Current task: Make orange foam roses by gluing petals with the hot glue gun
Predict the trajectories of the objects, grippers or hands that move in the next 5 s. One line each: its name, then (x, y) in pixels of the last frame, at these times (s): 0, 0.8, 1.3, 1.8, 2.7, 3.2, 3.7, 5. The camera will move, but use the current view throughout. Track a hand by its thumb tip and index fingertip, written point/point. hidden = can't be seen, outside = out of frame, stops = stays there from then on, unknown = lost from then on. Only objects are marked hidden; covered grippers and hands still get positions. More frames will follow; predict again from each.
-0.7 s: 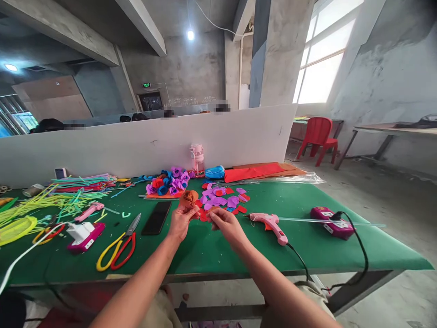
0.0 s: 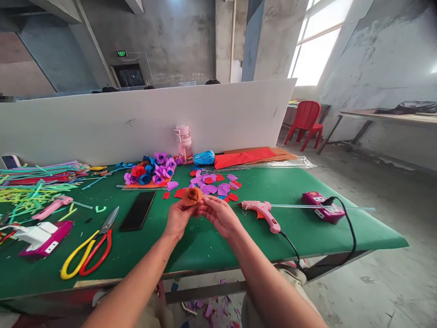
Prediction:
orange foam rose: (193, 197) (194, 198) (192, 199) (193, 204) (178, 187) (174, 195) (174, 195) (197, 204)
pink hot glue gun: (261, 212) (261, 212) (261, 212) (261, 212) (261, 212) (261, 212) (261, 212) (228, 216)
orange foam petal: hidden hidden hidden hidden (208, 199) (194, 210) (196, 212) (197, 225)
left hand: (202, 204)/(200, 200) (201, 205)/(199, 201) (197, 204)/(193, 199) (196, 208)/(194, 208) (183, 197)/(181, 197) (189, 201)/(191, 198) (193, 209)/(190, 207) (194, 222)/(191, 223)
right hand: (203, 198)/(202, 199) (206, 199)/(205, 199) (212, 195)/(210, 195) (211, 195)/(202, 201) (213, 195)/(212, 194) (194, 206)/(198, 206) (220, 211)/(221, 210) (228, 228)/(228, 224)

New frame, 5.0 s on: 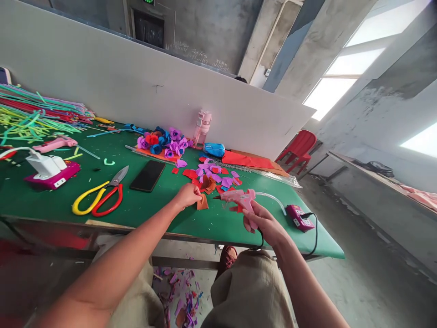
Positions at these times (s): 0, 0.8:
pink hot glue gun: (241, 200) (222, 202)
right hand: (243, 209)/(238, 207) (223, 212)/(223, 213)

